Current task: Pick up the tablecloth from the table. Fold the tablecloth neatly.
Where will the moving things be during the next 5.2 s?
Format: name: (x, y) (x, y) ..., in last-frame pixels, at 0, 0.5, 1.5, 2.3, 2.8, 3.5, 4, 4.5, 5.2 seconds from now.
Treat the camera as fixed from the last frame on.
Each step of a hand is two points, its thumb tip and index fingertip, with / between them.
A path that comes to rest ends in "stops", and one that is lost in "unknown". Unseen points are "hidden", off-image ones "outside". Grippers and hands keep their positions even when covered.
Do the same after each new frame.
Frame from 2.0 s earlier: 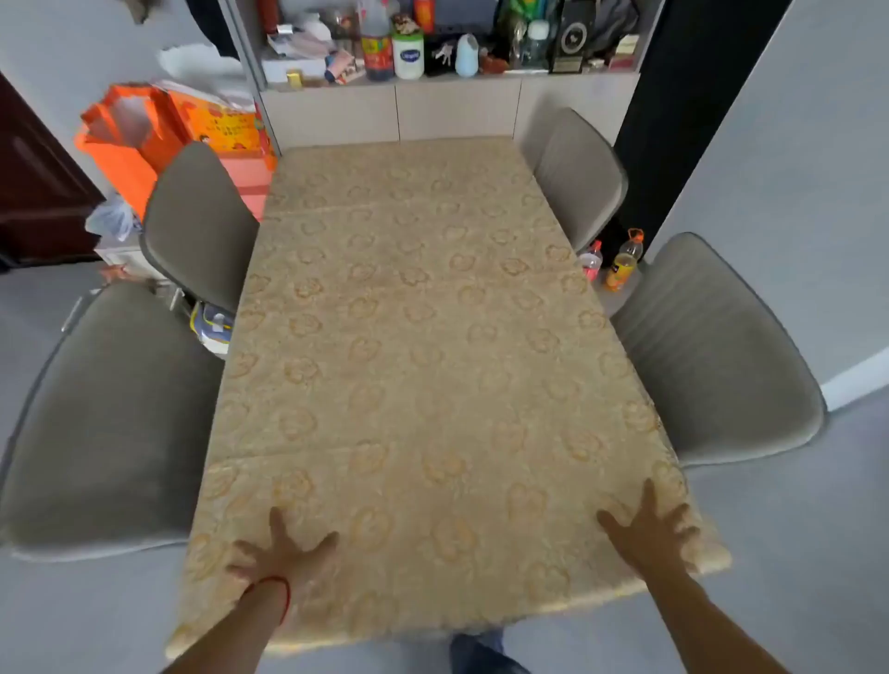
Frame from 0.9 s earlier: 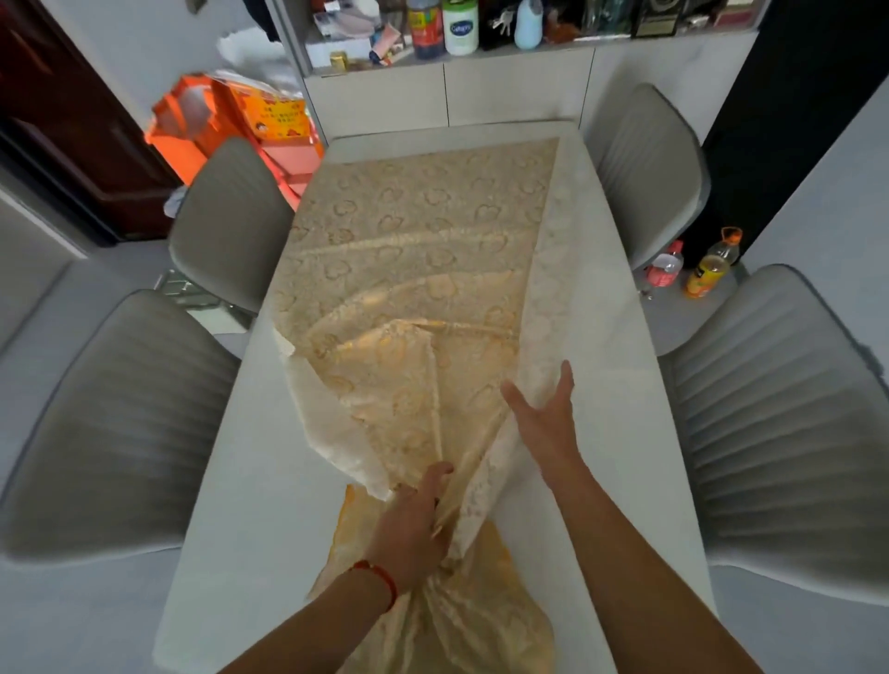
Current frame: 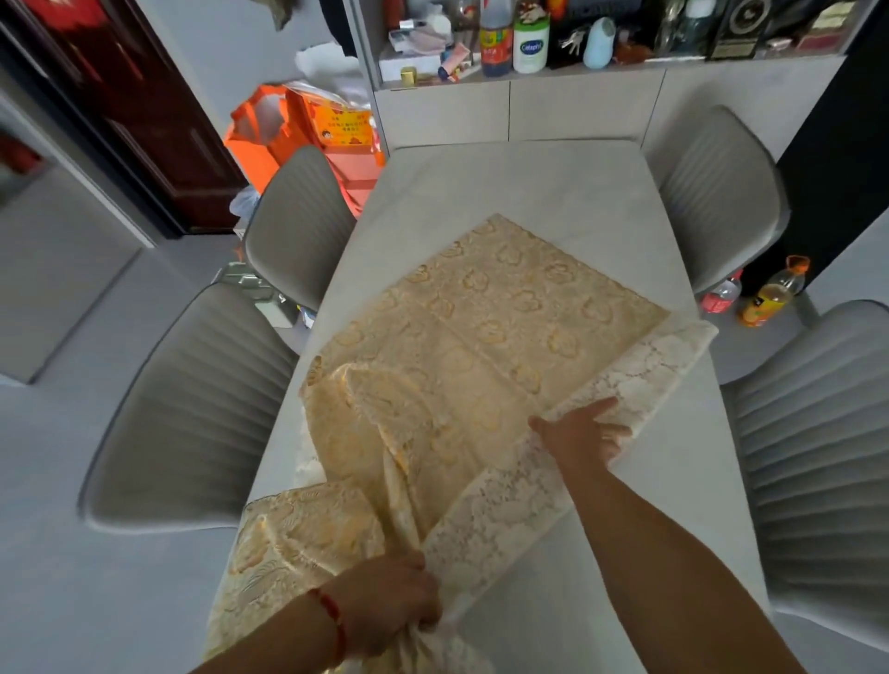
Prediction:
beige and gold lace tablecloth: (438, 438) (448, 434) outside hidden hidden outside outside hidden outside
left hand: (410, 597)/(424, 613) (479, 528)/(514, 480) outside unknown
right hand: (529, 417)/(613, 403) (542, 470)/(511, 454) outside unknown

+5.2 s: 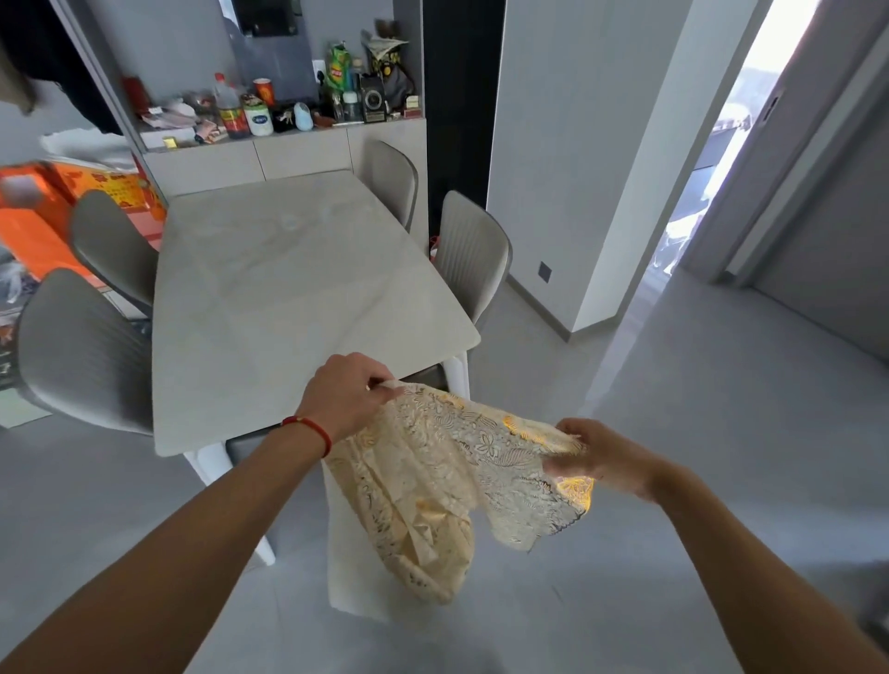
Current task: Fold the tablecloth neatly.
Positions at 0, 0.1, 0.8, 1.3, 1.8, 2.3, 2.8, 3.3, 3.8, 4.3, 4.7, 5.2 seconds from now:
beige and gold lace tablecloth: (438, 479) (441, 472) (449, 491) (503, 549) (447, 572) (434, 574) (435, 542) (373, 504) (328, 500) (348, 490) (370, 510) (365, 517)
left hand: (402, 384)/(393, 396) (397, 385)/(381, 402) (360, 411)/(366, 395) (356, 412)/(355, 426) (469, 447)/(458, 479) (469, 479)/(454, 484) (423, 445)/(409, 464) (275, 376)/(286, 365) (258, 345)/(271, 333) (206, 344)/(214, 333) (204, 376)/(216, 378) (225, 383)/(231, 388)
right hand: (543, 470)/(547, 454) (548, 456)/(543, 429) (562, 392)/(568, 375) (557, 391)/(559, 389) (472, 451)/(486, 459) (474, 471)/(453, 453) (489, 457)/(468, 443) (466, 533)/(476, 495) (429, 598)/(453, 618) (481, 598)/(475, 588) (551, 562)/(545, 545) (534, 575)/(536, 575)

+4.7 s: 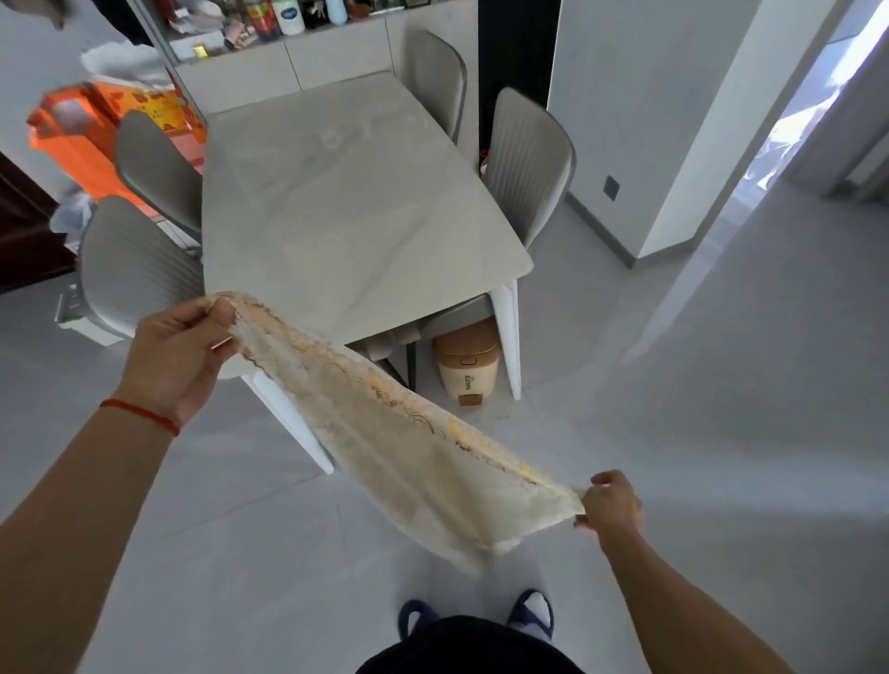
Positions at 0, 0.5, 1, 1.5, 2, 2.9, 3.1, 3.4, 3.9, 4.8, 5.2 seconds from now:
beige and gold lace tablecloth: (410, 445) (405, 451) (435, 446) (409, 436) (452, 401) (474, 416) (471, 393) (458, 385) (446, 379) (493, 417) (475, 389)
left hand: (234, 306)/(244, 308) (258, 314)/(262, 319) (222, 349)/(226, 348) (214, 330)/(217, 325) (221, 323)/(222, 325) (521, 297)/(495, 310) (478, 241)/(466, 256) (455, 199)/(455, 210) (365, 188)/(365, 211) (312, 237)/(311, 257) (257, 266)/(232, 253)
right hand: (598, 503)/(592, 485) (579, 515)/(581, 514) (684, 440)/(678, 444) (684, 444)/(667, 451) (724, 332)/(700, 333) (526, 283)/(513, 282) (611, 356)/(607, 366) (582, 454)/(592, 460) (631, 488)/(655, 494) (667, 249)/(670, 293) (774, 300)/(759, 302)

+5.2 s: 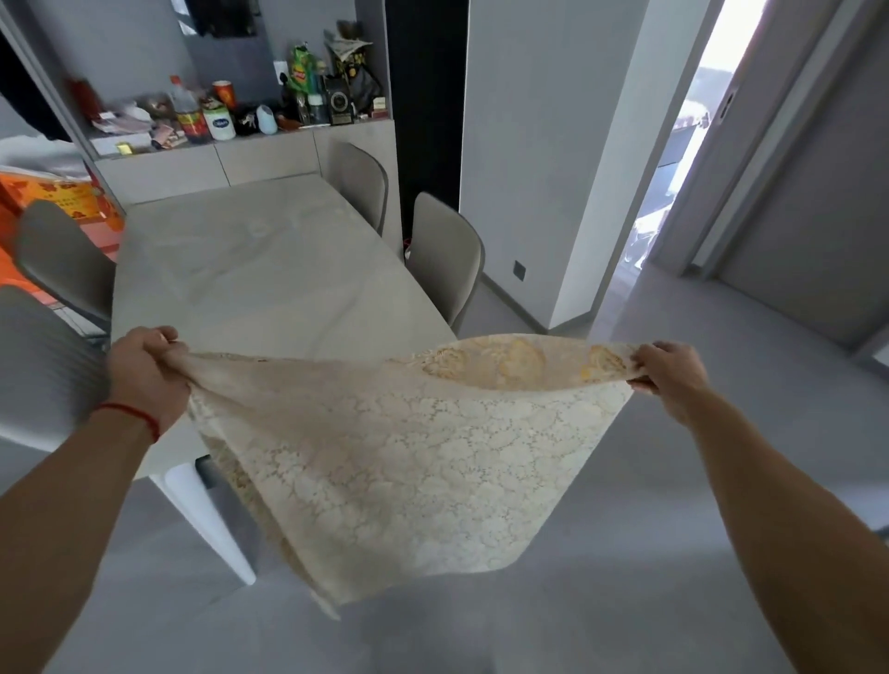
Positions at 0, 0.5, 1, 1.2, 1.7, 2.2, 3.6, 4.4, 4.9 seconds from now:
beige and gold lace tablecloth: (410, 459) (417, 411) (442, 403) (449, 399) (445, 401) (460, 378) (601, 136) (609, 77) (521, 144)
left hand: (190, 356)/(163, 344) (194, 311)/(184, 299) (212, 313)/(198, 309) (204, 307)/(198, 298) (200, 271)/(195, 263) (217, 245)/(207, 246) outside outside outside
right hand: (642, 361)/(632, 363) (680, 327)/(673, 321) (711, 275)/(705, 268) (703, 281)/(710, 268) (699, 295)/(697, 297) (725, 268)/(723, 268) outside outside outside

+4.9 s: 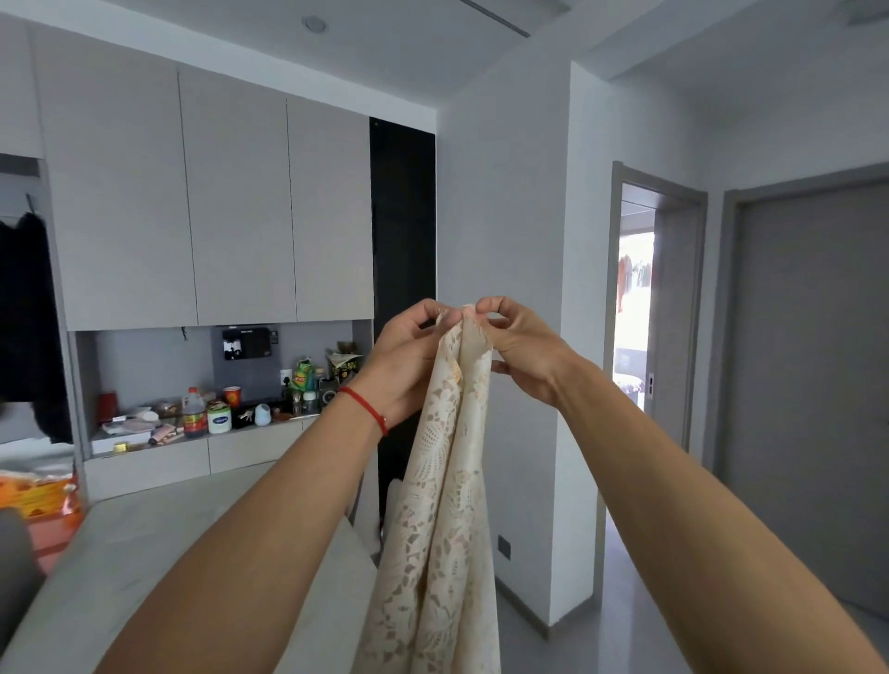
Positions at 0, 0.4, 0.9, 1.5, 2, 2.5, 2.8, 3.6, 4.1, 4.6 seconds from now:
beige and gold lace tablecloth: (442, 521) (415, 535) (380, 583) (335, 619) (341, 616) (347, 663) outside outside outside outside
left hand: (464, 317)/(458, 329) (421, 327)/(418, 330) (379, 351)/(371, 350) (313, 383)/(304, 387) (277, 382)/(266, 384) (242, 417)/(239, 414) (246, 449)/(236, 444) (262, 429)/(270, 423) (404, 493)/(380, 497) (390, 560)/(367, 543)
right hand: (458, 313)/(470, 317) (468, 330)/(472, 339) (391, 468)/(390, 430) (439, 605)/(428, 572) (485, 593)/(456, 562) (505, 451)/(523, 457) (500, 431)/(523, 435) (480, 456)/(487, 439) (390, 521)/(411, 475) (415, 629)/(440, 653)

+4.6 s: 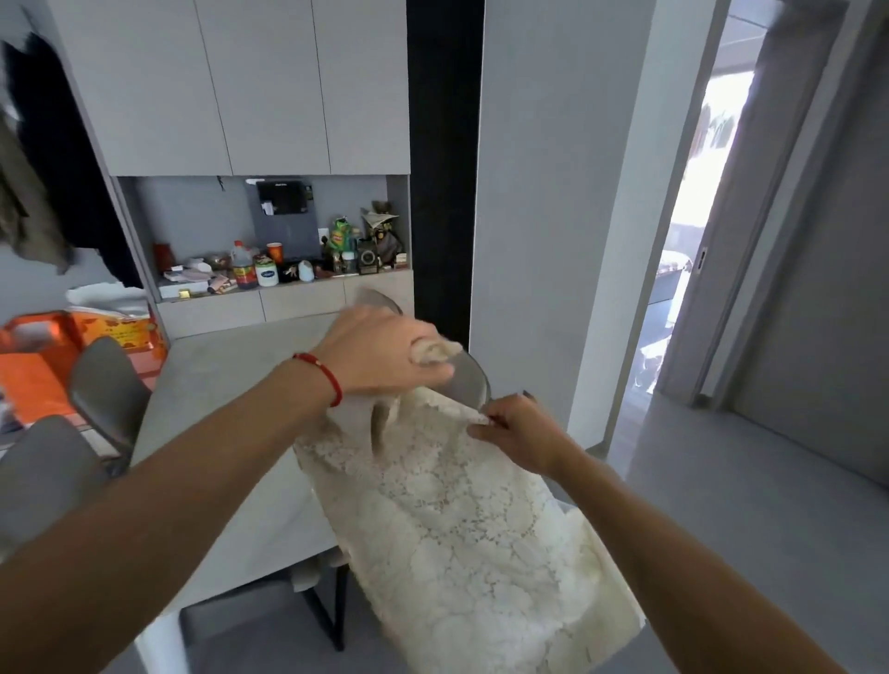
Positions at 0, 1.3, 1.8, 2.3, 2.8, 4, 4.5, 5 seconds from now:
beige and gold lace tablecloth: (465, 535) (352, 450) (392, 512) (379, 513) (370, 502) (404, 554) (403, 534) (414, 516)
left hand: (454, 365)/(430, 354) (300, 318)/(265, 329) (288, 403)/(247, 413) (317, 406)/(274, 409) (336, 390)/(313, 379) (416, 373)/(408, 379) (361, 319)/(352, 344) (294, 360)/(312, 336)
right hand: (468, 427)/(489, 444) (418, 519)/(401, 537) (543, 462)/(542, 491) (545, 508)/(561, 472) (460, 583)/(478, 560) (423, 483)/(417, 445) (474, 388)/(475, 405) (528, 351)/(516, 362)

